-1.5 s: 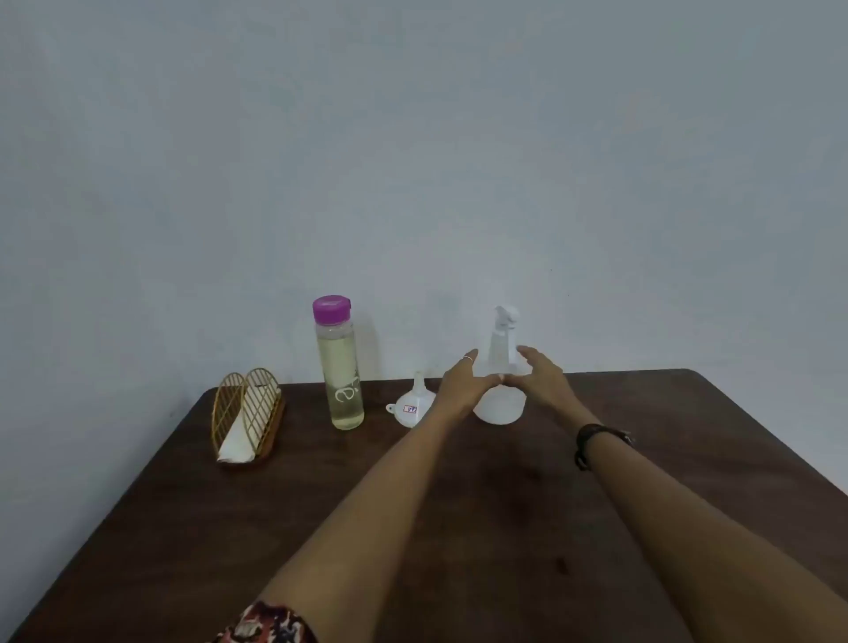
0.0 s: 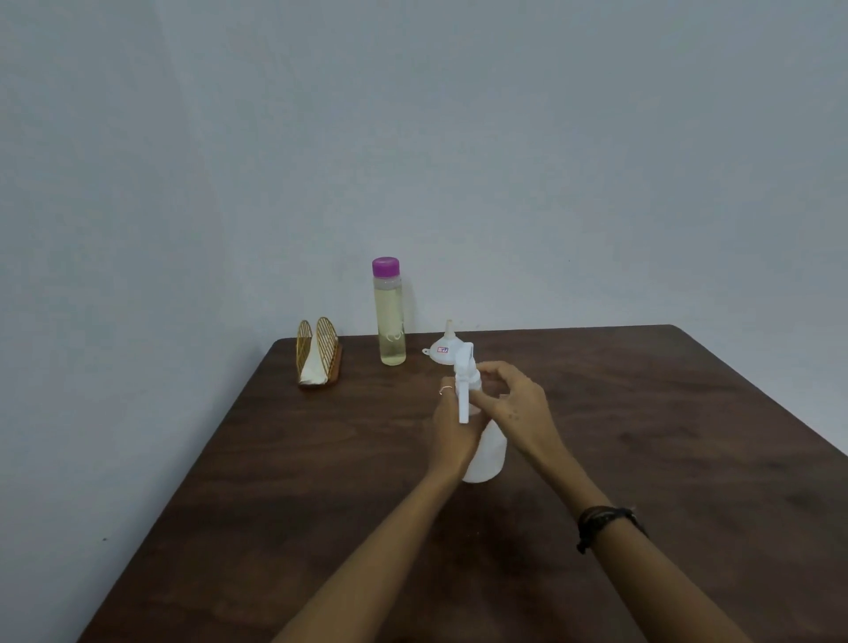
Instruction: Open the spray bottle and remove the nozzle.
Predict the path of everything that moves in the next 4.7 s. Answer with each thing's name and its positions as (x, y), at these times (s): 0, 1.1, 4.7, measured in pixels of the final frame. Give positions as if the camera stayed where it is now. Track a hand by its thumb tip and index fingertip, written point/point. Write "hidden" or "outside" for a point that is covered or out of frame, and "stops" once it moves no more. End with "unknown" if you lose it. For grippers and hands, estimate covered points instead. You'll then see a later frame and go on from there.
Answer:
translucent white spray bottle: (485, 444) (492, 457) (472, 475)
white trigger spray nozzle with tube: (465, 367) (476, 375) (466, 385)
left hand: (481, 398)/(472, 393) (484, 410)/(472, 411) (490, 438)/(483, 410)
right hand: (465, 387)/(470, 369) (459, 418)/(474, 356) (453, 413)/(464, 381)

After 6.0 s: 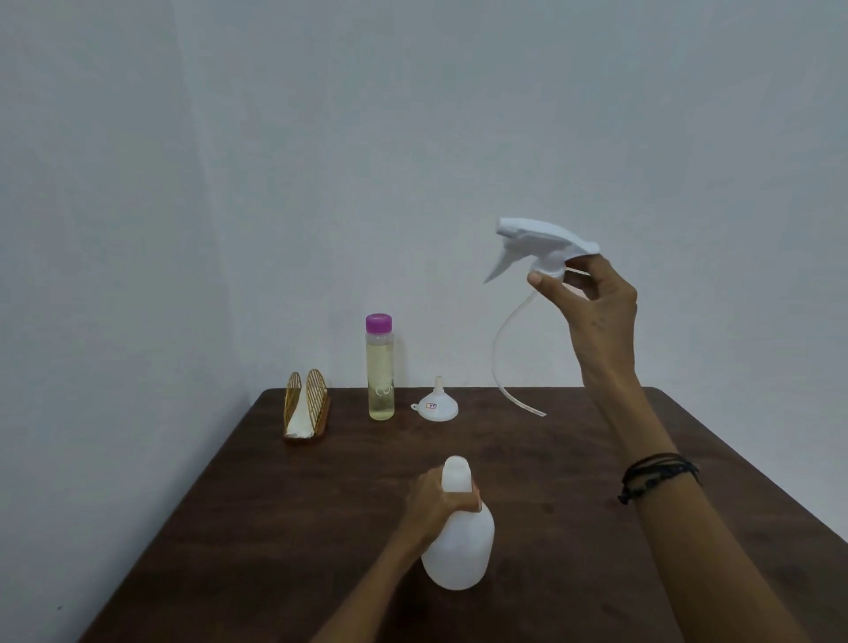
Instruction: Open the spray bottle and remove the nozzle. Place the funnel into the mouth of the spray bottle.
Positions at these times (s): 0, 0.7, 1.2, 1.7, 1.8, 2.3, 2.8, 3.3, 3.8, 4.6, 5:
translucent white spray bottle: (458, 536) (458, 537) (457, 532) (459, 534) (460, 535) (459, 535) (462, 531) (475, 526) stops
white trigger spray nozzle with tube: (543, 245) (567, 507) (574, 545) (575, 569) (574, 569) (569, 575) stops
white plastic funnel: (437, 404) (437, 404) (437, 404) (437, 404) (437, 404) (437, 404) (437, 404) (442, 400) (450, 396) (475, 375) (479, 394)
left hand: (484, 499)/(477, 491) (484, 500)/(481, 504) (480, 499)/(479, 503) (482, 500)/(483, 505) (483, 500)/(484, 504) (485, 501)/(485, 507) (484, 517)/(485, 487) (440, 405)/(427, 382) (443, 382)/(446, 380) (476, 389)/(457, 369) (479, 413)/(453, 370)
right hand: (530, 272)/(547, 254) (567, 496)/(548, 476) (570, 495)/(561, 503) (581, 533)/(567, 515) (577, 533)/(564, 517) (547, 506)/(557, 484) (458, 407)/(451, 402) (449, 396)/(452, 385) (446, 379)/(443, 377) (483, 385)/(498, 349) (494, 407)/(503, 369)

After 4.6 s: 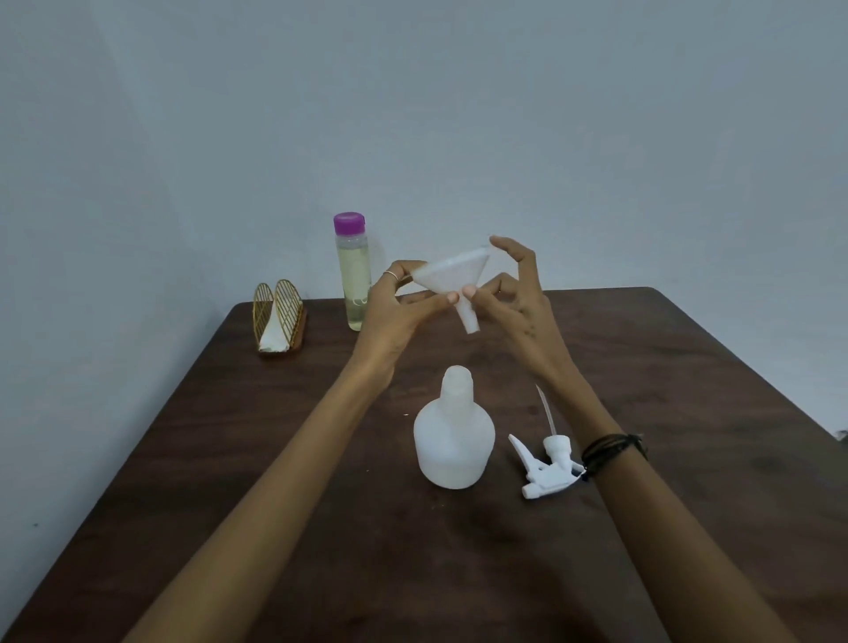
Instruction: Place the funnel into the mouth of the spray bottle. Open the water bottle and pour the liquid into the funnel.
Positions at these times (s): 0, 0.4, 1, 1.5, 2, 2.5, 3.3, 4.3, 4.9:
white plastic funnel: (454, 277) (458, 299) (459, 336) (456, 345) stops
clear water bottle with white lettering: (354, 278) (354, 278) (354, 278) (354, 278) (354, 278) (354, 278) (348, 295) (343, 450) (348, 466)
purple screw cap: (348, 223) (348, 223) (348, 223) (348, 223) (348, 223) (348, 223) (340, 240) (328, 373) (333, 387)
left hand: (456, 293)/(434, 272) (458, 320)/(428, 271) (465, 365)/(394, 294) (461, 387)/(399, 316) (347, 428)/(331, 382) (345, 302)/(333, 291) (359, 307)/(337, 293) (366, 474)/(327, 438) (379, 498)/(351, 476)
right hand: (463, 288)/(482, 245) (474, 312)/(487, 268) (470, 363)/(490, 308) (469, 388)/(505, 315) (338, 443)/(331, 423) (348, 321)/(377, 310) (344, 316)/(360, 305) (324, 495)/(361, 449) (303, 408)/(349, 349)

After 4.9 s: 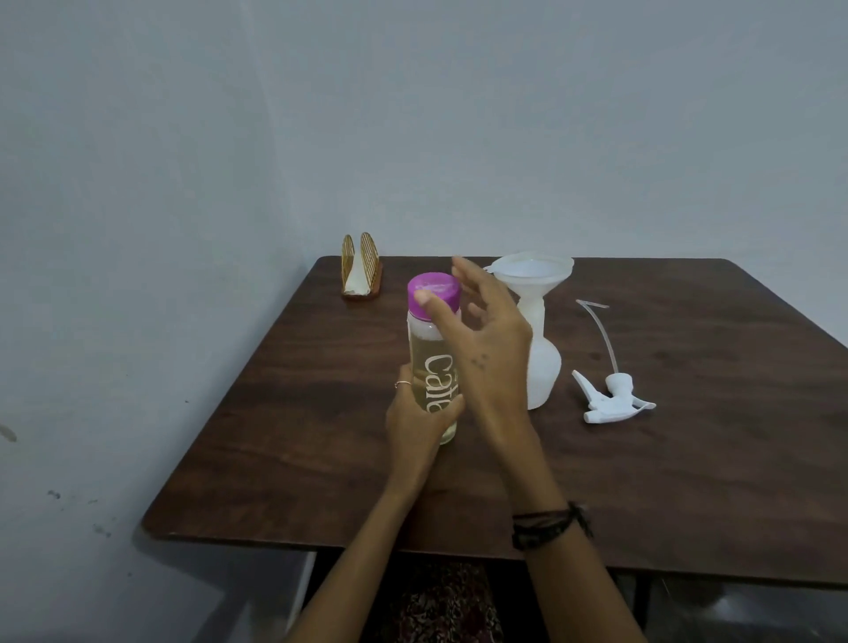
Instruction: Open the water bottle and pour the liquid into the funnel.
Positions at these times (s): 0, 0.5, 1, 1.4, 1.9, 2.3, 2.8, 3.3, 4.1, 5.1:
purple screw cap: (433, 294) (429, 293) (433, 295) (431, 297) (430, 296) (431, 295) (433, 288) (523, 341) (578, 431) (574, 438)
left hand: (459, 401)/(437, 379) (445, 398)/(418, 362) (472, 404)/(430, 373) (467, 410)/(437, 376) (468, 409)/(436, 378) (467, 408)/(438, 381) (467, 408)/(435, 376) (470, 408)/(434, 376) (468, 409)/(433, 374) (446, 410)/(425, 367)
right hand: (420, 295)/(452, 258) (401, 301)/(432, 264) (438, 312)/(442, 268) (378, 327)/(441, 243) (423, 308)/(471, 254) (430, 309)/(486, 259) (419, 303)/(474, 250) (511, 345)/(538, 309) (561, 443)/(585, 448) (407, 393)/(438, 356)

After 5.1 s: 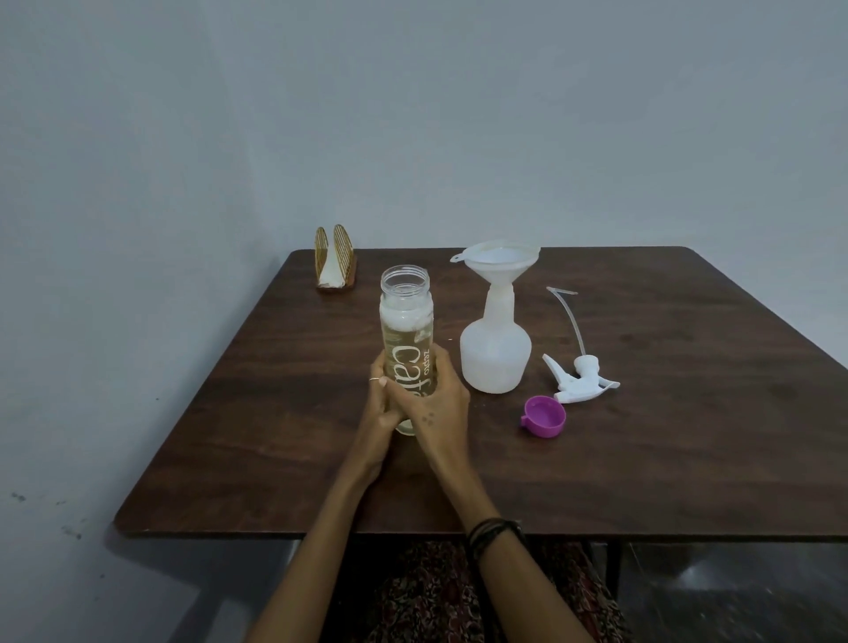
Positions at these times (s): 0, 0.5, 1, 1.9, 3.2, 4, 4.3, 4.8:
translucent white spray bottle: (496, 349) (496, 349) (506, 347) (449, 353) stops
white plastic funnel: (501, 261) (501, 261) (510, 257) (444, 263) (429, 262) stops
clear water bottle with white lettering: (408, 349) (525, 347) (575, 339) (520, 338) (527, 308) (532, 307) stops
left hand: (422, 396)/(401, 356) (453, 344)/(443, 321) (535, 300)/(520, 292) (465, 291)/(461, 269) (457, 291)/(466, 273) (456, 292)/(467, 279) stops
right hand: (383, 381)/(413, 344) (487, 373)/(516, 346) (529, 366)/(562, 339) (489, 366)/(516, 333) (516, 329)/(524, 283) (518, 321)/(526, 276) stops

